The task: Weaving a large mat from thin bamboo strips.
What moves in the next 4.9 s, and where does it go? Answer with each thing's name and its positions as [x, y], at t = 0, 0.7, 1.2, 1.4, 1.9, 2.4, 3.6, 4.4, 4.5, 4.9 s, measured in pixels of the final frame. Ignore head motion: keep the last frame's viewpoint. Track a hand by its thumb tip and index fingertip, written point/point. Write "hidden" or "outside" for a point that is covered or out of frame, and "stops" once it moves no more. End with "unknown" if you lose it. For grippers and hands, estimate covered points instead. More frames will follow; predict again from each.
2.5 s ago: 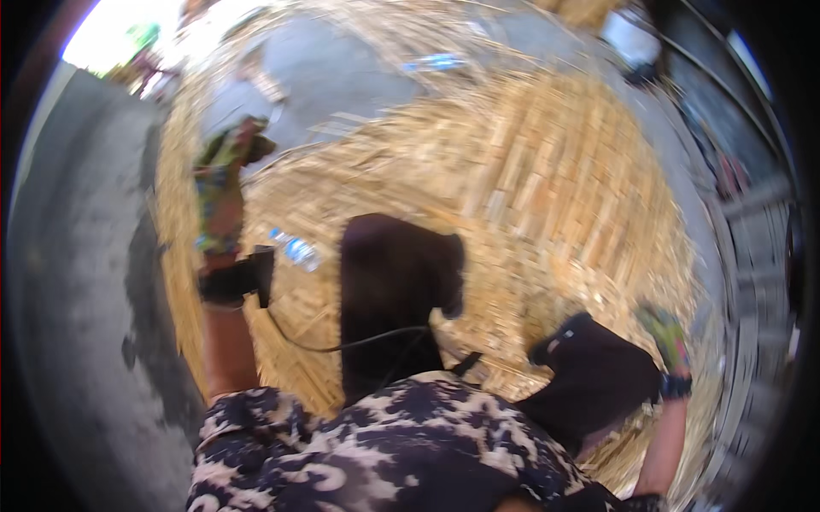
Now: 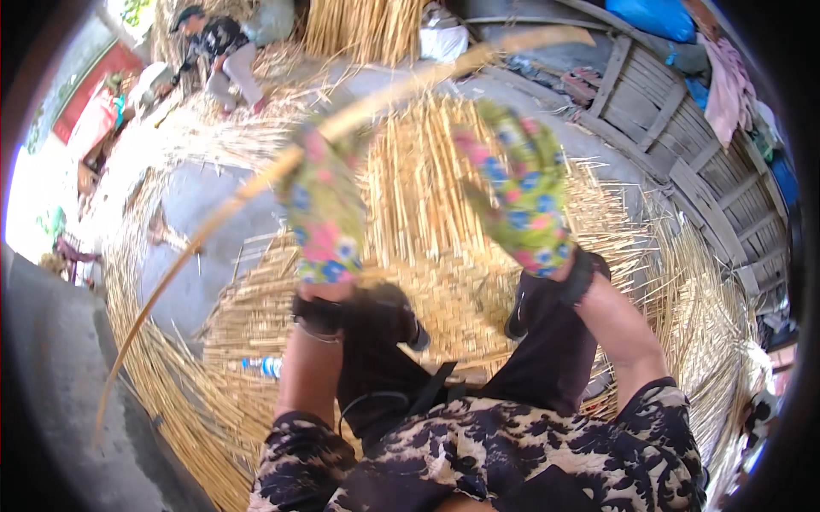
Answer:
long thin bamboo strip: [327, 132] [428, 169] [412, 167] [402, 160] [380, 155] [385, 149] [515, 188] [538, 199] [537, 195] [517, 200]
left hand: [318, 171]/[319, 165] [405, 156]/[404, 155] [415, 163]/[414, 155] [416, 170]/[414, 160] [416, 173]/[415, 169] [415, 172]/[413, 165] [507, 181]/[502, 179] [482, 210]/[479, 210] [481, 214]/[476, 213] [486, 219]/[476, 221]
right hand: [477, 180]/[460, 135] [457, 177]/[454, 178] [446, 180]/[442, 183] [449, 182]/[441, 183] [446, 192]/[439, 190] [441, 188]/[435, 186] [546, 197]/[546, 192] [544, 211]/[542, 211] [539, 210]/[537, 212] [517, 214]/[514, 217]

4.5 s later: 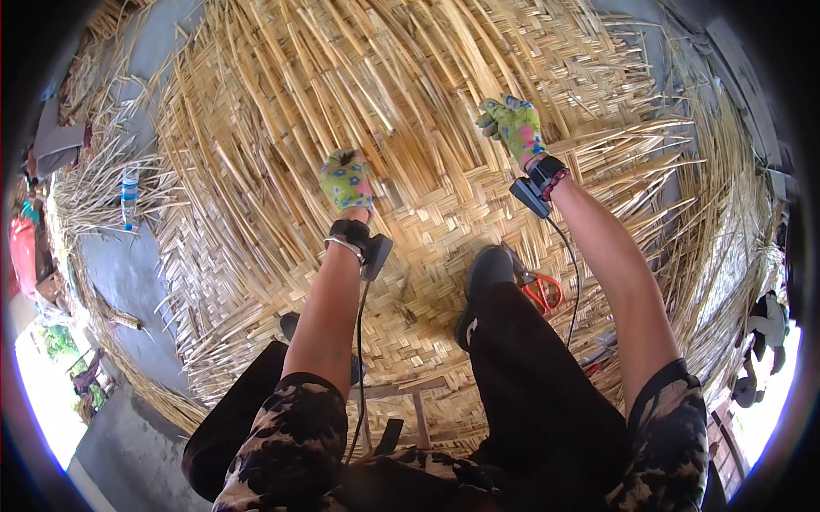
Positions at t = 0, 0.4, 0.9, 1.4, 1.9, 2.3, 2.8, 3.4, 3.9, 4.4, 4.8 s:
long thin bamboo strip: [477, 70] [435, 89] [433, 79] [415, 86] [405, 84] [403, 109] [420, 159] [420, 161] [396, 186] [406, 194] [410, 200]
left hand: [365, 152]/[359, 148] [380, 156]/[364, 163] [390, 167]/[382, 164] [387, 177]/[384, 172] [313, 158]/[360, 155] [375, 150]/[385, 139] [340, 208]/[338, 194] [342, 218]/[350, 224] [362, 206]/[345, 209] [394, 200]/[382, 197] [397, 208]/[387, 209]
right hand: [487, 106]/[484, 105] [442, 120]/[436, 124] [443, 112]/[437, 113] [436, 128]/[425, 124] [450, 126]/[434, 124] [444, 138]/[429, 134] [448, 153]/[450, 149] [452, 144]/[448, 141] [452, 164]/[455, 145] [463, 171]/[462, 169] [462, 176]/[462, 174]

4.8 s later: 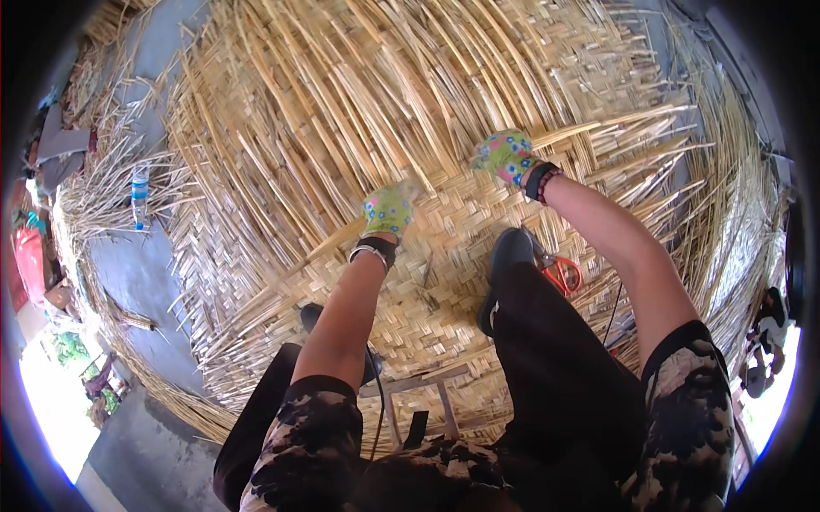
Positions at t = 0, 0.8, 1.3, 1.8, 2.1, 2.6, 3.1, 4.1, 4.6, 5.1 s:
long thin bamboo strip: [429, 187] [366, 189] [387, 181] [374, 201] [380, 208] [439, 184] [440, 176] [422, 178] [447, 166] [486, 157]
left hand: [416, 195]/[406, 197] [300, 193]/[295, 184] [370, 172]/[370, 165] [338, 217]/[333, 208] [338, 231]/[333, 223] [487, 159]/[486, 146] [501, 149]/[487, 152] [468, 136]/[466, 136] [478, 142]/[474, 134] [546, 136]/[536, 125]
right hand: [480, 162]/[480, 160] [388, 199]/[400, 192] [395, 193]/[406, 179] [399, 190]/[400, 186] [401, 197]/[393, 187] [539, 135]/[535, 130] [536, 92]/[524, 91] [481, 130]/[485, 102] [573, 103]/[573, 91] [604, 128]/[601, 117]

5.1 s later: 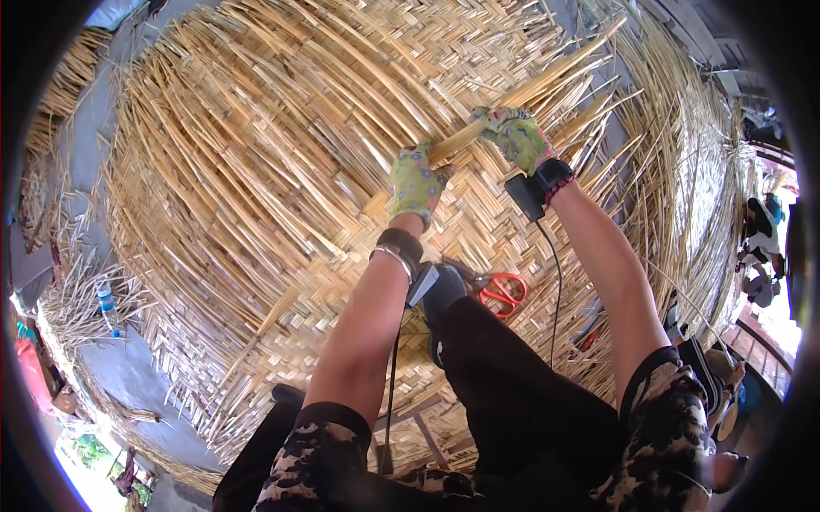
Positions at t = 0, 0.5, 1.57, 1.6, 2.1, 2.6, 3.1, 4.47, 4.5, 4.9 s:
long thin bamboo strip: [378, 205] [351, 220] stops
left hand: [442, 155]/[430, 147] [412, 144]/[408, 151] [403, 147]/[409, 142] [405, 148]/[411, 144] [408, 140]/[407, 138] [395, 144]/[403, 137] [404, 131]/[403, 134] [402, 137]/[394, 147] [403, 138]/[392, 148] [400, 140]/[396, 140]
right hand: [503, 124]/[496, 114] [460, 101]/[451, 90] [427, 110]/[422, 87] [425, 117]/[418, 91] [424, 123]/[415, 95] [420, 119]/[416, 101] [421, 110]/[420, 100] [402, 144]/[417, 126] [402, 144]/[418, 127] [411, 125]/[414, 125]

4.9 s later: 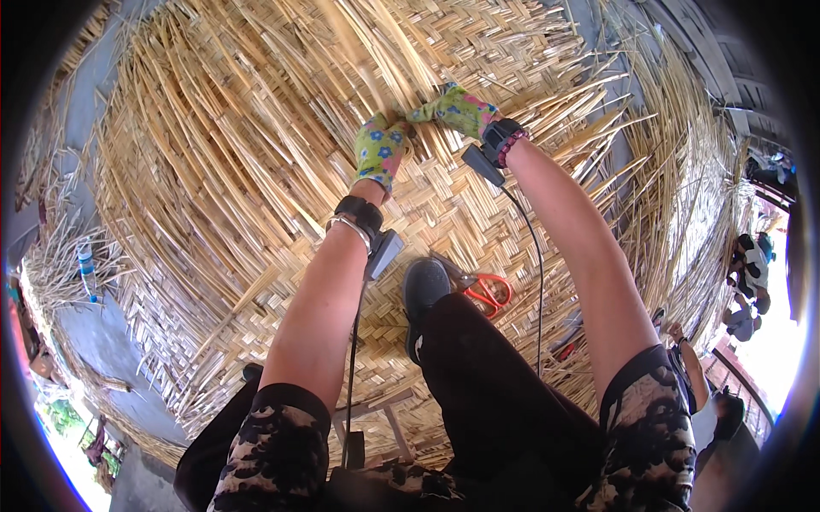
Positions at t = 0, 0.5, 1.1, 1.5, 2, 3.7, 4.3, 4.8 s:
long thin bamboo strip: [340, 209] [340, 209] [340, 209] [340, 209] [340, 209] [283, 260] [246, 278] [265, 278]
left hand: [402, 126]/[398, 126] [415, 126]/[417, 128] [418, 133]/[417, 134] [413, 134]/[415, 133] [416, 136]/[414, 134] [239, 316]/[239, 304] [203, 282]/[205, 272] [207, 276]/[218, 273]
right hand: [416, 112]/[420, 113] [427, 86]/[416, 82] [446, 71]/[429, 66] [467, 84]/[464, 75] [427, 95]/[426, 88] [314, 210]/[286, 213] [274, 274]/[273, 265] [275, 252]/[276, 235]

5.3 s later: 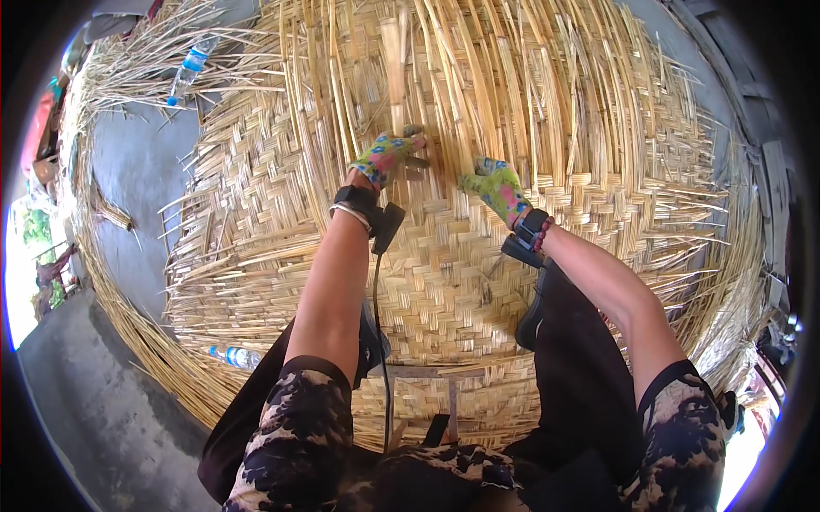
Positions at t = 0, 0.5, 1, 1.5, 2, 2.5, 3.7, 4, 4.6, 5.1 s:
long thin bamboo strip: [461, 180] [464, 184] [453, 179] [443, 194] [405, 206] [403, 198] [408, 190] [401, 188] [409, 187] [413, 188]
left hand: [422, 146]/[426, 141] [434, 163]/[423, 156] [420, 168]/[423, 152] [367, 197]/[359, 194] [319, 225]/[320, 217] [334, 181]/[329, 170] [303, 193]/[296, 185] [297, 170]/[292, 163] [293, 194]/[291, 194] [304, 215]/[299, 200]
right hand: [485, 164]/[470, 158] [479, 167]/[474, 161] [453, 187]/[450, 171] [456, 188]/[448, 169] [365, 210]/[360, 199] [371, 192]/[375, 180] [361, 188]/[353, 181] [364, 188]/[362, 185] [362, 186]/[359, 176] [366, 190]/[363, 176]

